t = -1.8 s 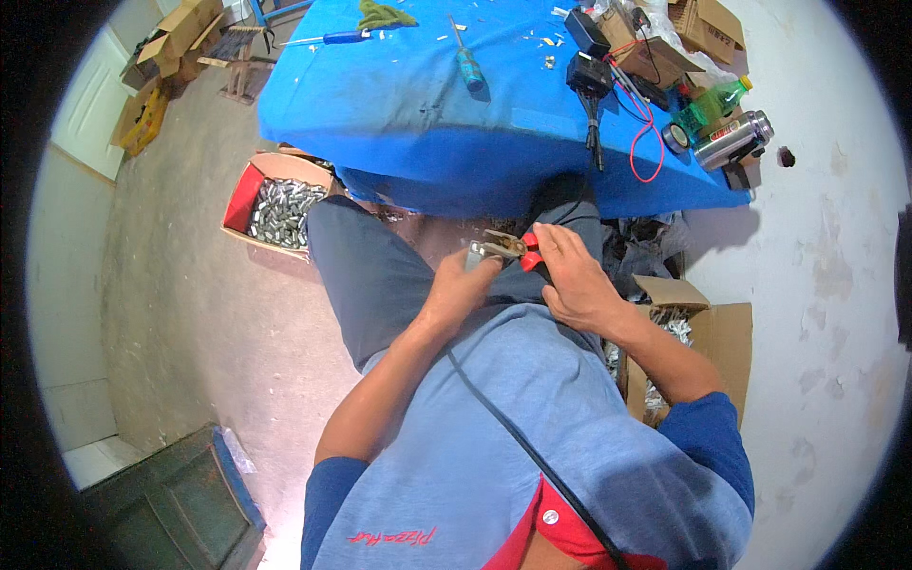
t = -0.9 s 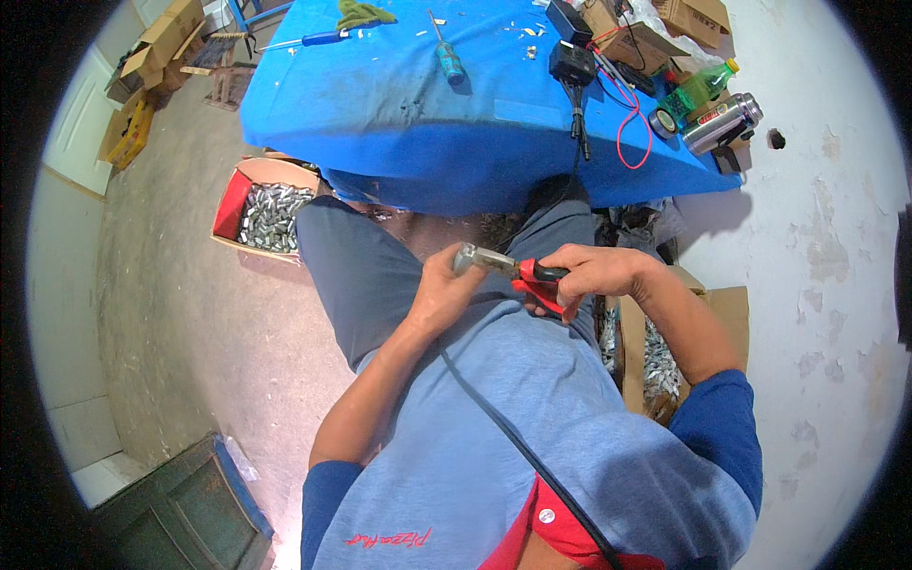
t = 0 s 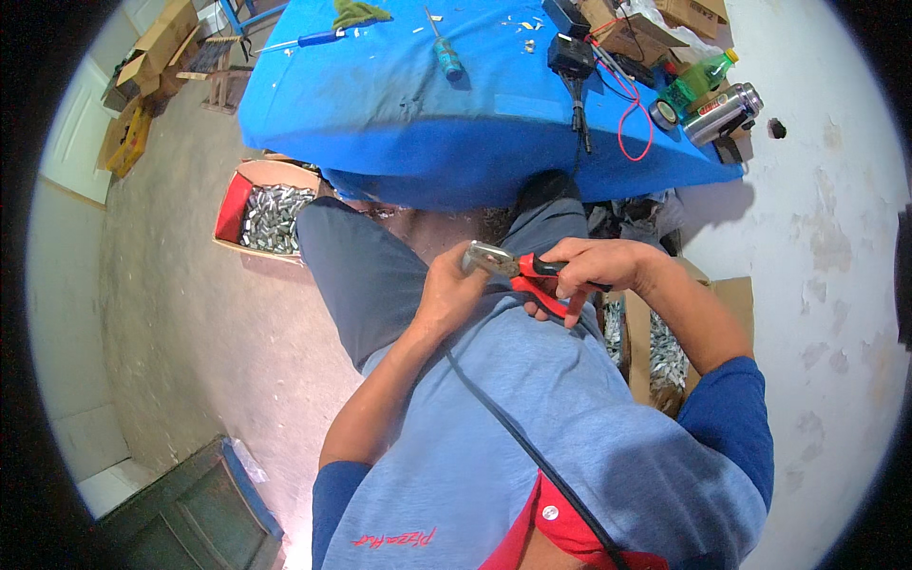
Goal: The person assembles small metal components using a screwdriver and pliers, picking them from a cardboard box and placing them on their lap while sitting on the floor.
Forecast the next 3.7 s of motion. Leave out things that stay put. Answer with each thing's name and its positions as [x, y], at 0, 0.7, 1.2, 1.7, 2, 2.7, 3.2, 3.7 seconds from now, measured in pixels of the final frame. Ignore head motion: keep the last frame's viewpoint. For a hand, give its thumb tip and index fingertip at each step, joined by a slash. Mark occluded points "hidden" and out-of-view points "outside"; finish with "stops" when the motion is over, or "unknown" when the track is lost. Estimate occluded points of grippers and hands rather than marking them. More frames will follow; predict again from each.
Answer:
red and black pliers: [524, 268] [540, 210] [538, 70] [529, 76] stops
small silver motor: [469, 259] [462, 255] [449, 257] [453, 250] [459, 254] hidden hidden hidden
left hand: [490, 263]/[489, 260] [485, 253]/[482, 267] [471, 251]/[470, 266] [472, 247]/[480, 250] [482, 248]/[486, 252] [430, 235]/[434, 251] [438, 238]/[440, 252] [419, 246]/[419, 265]
right hand: [561, 297]/[526, 298] [553, 241]/[532, 228] [537, 87]/[550, 78] [457, 253]/[459, 246] [458, 242]/[454, 237] [339, 126]/[324, 100] [606, 207]/[598, 220] [570, 245]/[564, 251]

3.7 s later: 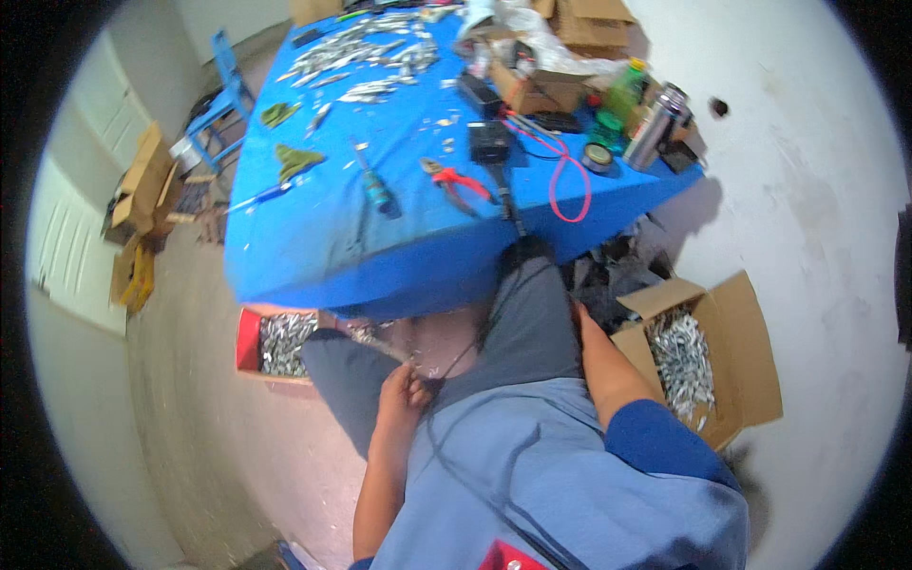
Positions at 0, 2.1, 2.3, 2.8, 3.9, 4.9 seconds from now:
left hand: [404, 361]/[409, 376] [423, 365]/[427, 373] [434, 352]/[436, 361] [428, 360]/[430, 369] [429, 338]/[431, 351] [441, 343]/[447, 353]
right hand: [559, 307]/[557, 313] [496, 340]/[489, 349] [498, 336]/[491, 344] [508, 336]/[500, 343] [530, 233]/[531, 225] [484, 101]/[491, 88]

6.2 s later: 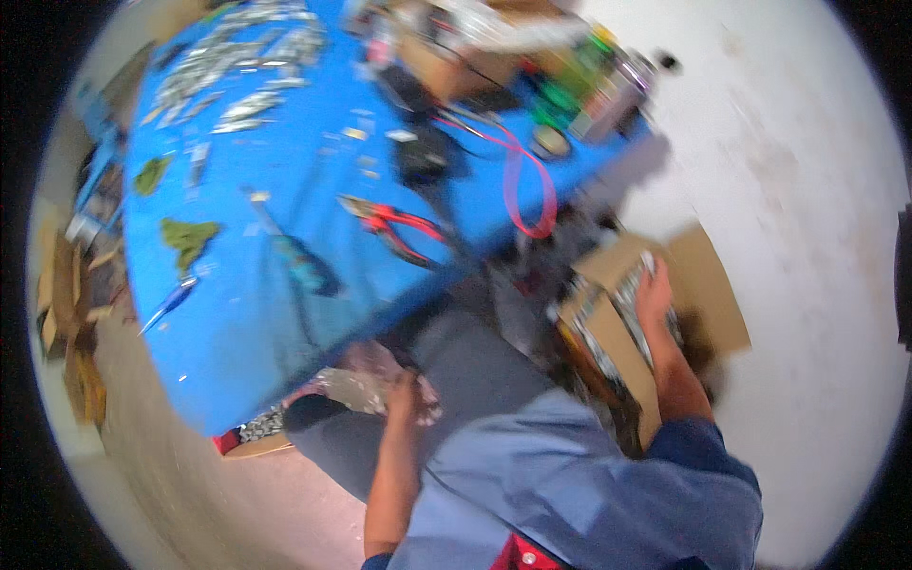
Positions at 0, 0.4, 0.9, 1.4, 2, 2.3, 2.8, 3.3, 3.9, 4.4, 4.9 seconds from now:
long white motor assembly with metal tip: [198, 164] [198, 164] [198, 164] [198, 164] [198, 164] [209, 161] [222, 187] [257, 276] [259, 310] [267, 315] [272, 316]
left hand: [408, 370]/[416, 381] [410, 374]/[414, 385] [363, 387]/[373, 396] [216, 336]/[233, 351] [263, 318]/[260, 339] [265, 322]/[260, 344] [240, 317]/[249, 338] [264, 326]/[261, 335] [300, 352]/[289, 362] [306, 358]/[295, 367] [296, 354]/[291, 361]
right hand: [647, 269]/[656, 256] [699, 330]/[702, 328] [592, 295]/[586, 289] [392, 276]/[381, 267] [202, 185]/[203, 176] [193, 196]/[202, 187] [227, 209]/[228, 200] [256, 299]/[268, 301] [266, 313]/[271, 325] [273, 316]/[280, 328] [282, 316]/[277, 323]

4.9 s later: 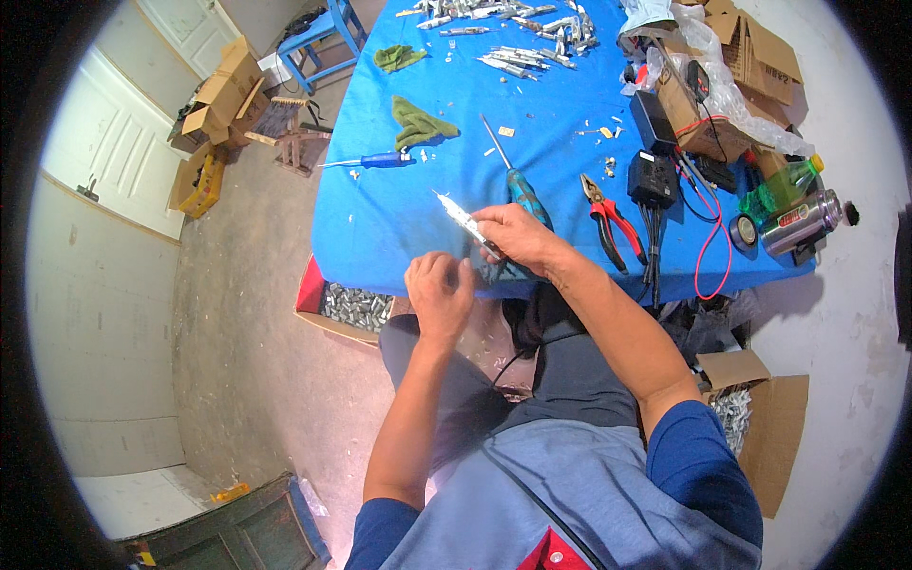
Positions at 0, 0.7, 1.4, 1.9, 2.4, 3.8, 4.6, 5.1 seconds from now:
teal-handled screwdriver: [517, 182] [517, 182] [517, 182] [526, 192] [429, 202] [604, 237] [607, 281] [606, 278]
long white motor assembly with metal tip: [465, 221] [475, 225] [467, 234] [468, 231] [472, 243] [494, 231] stops
left hand: [465, 263]/[456, 265] [469, 260]/[456, 264] [477, 262]/[462, 268] [480, 262]/[466, 268] [481, 263]/[465, 266] [493, 258]/[472, 258] stops
right hand: [476, 226]/[463, 230] [485, 230]/[485, 231] [516, 206]/[531, 188] [548, 207]/[553, 190] [459, 218]/[453, 193] [619, 263]/[616, 229] [626, 299]/[618, 272] [626, 288]/[616, 271]

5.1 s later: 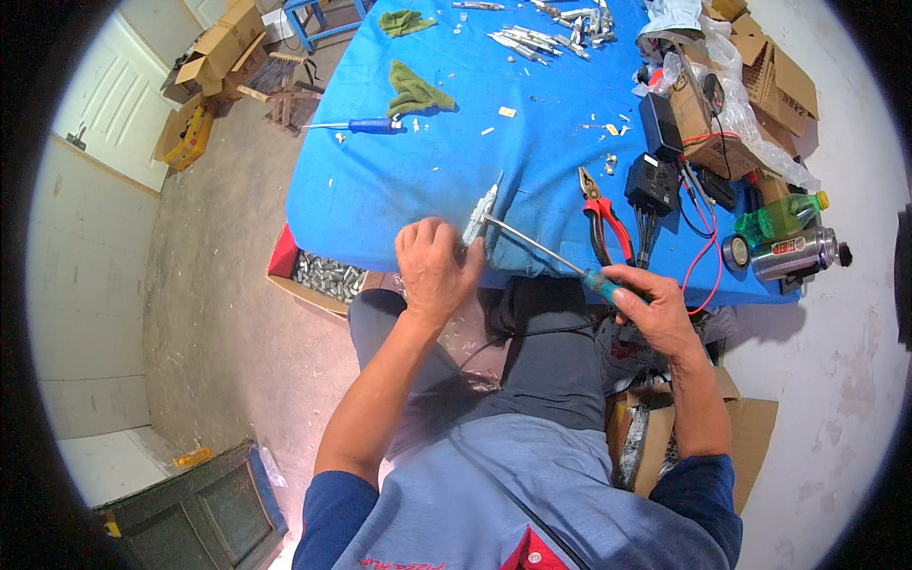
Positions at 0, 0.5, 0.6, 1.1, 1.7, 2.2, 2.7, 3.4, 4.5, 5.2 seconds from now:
teal-handled screwdriver: [594, 281] [596, 273] [594, 270] [583, 253] [580, 251] [582, 216] [575, 226] [555, 281] [527, 279] [537, 291]
long white motor assembly with metal tip: [480, 214] [481, 213] [481, 213] [470, 209] [465, 208] [469, 209] [462, 209] [451, 205] [427, 200] [449, 201]
left hand: [476, 243]/[454, 240] [476, 243]/[455, 239] [476, 243]/[455, 239] [475, 242]/[456, 239] [472, 241]/[454, 238] [469, 243]/[454, 240] [466, 242]/[453, 238] [444, 234]/[431, 224] [433, 229]/[414, 220] [453, 232]/[440, 231]
right hand: [613, 293]/[604, 273] [619, 285]/[607, 262] [618, 284]/[606, 260] [603, 272]/[595, 251] [599, 271]/[592, 250] [607, 234]/[597, 216] [600, 243]/[586, 224] [568, 284]/[558, 275] [537, 294]/[532, 277] [544, 308]/[546, 286]

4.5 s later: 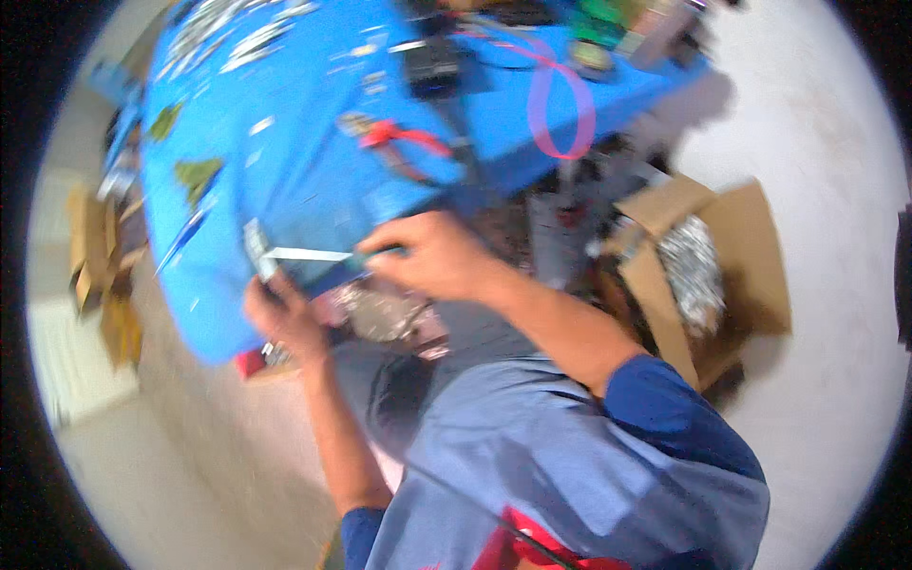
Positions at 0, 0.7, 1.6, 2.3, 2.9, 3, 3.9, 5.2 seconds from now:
teal-handled screwdriver: [359, 258] [377, 261] [402, 214] [326, 221] [407, 233] [408, 235] [388, 210] [396, 217]
long white motor assembly with metal tip: [259, 249] [266, 240] [282, 239] [286, 246] [283, 241] [282, 242] [277, 246] [283, 250]
left hand: [279, 269]/[265, 272] [287, 263]/[279, 269] [306, 266]/[287, 272] [313, 260]/[292, 273] [306, 267]/[291, 270] [306, 267]/[291, 271] [302, 272]/[289, 276] [301, 279]/[287, 282]
right hand: [376, 264]/[367, 249] [392, 271]/[383, 249] [406, 227]/[409, 199] [327, 246]/[332, 224] [426, 242]/[406, 213] [427, 244]/[406, 215] [411, 218]/[384, 200] [417, 227]/[386, 208]

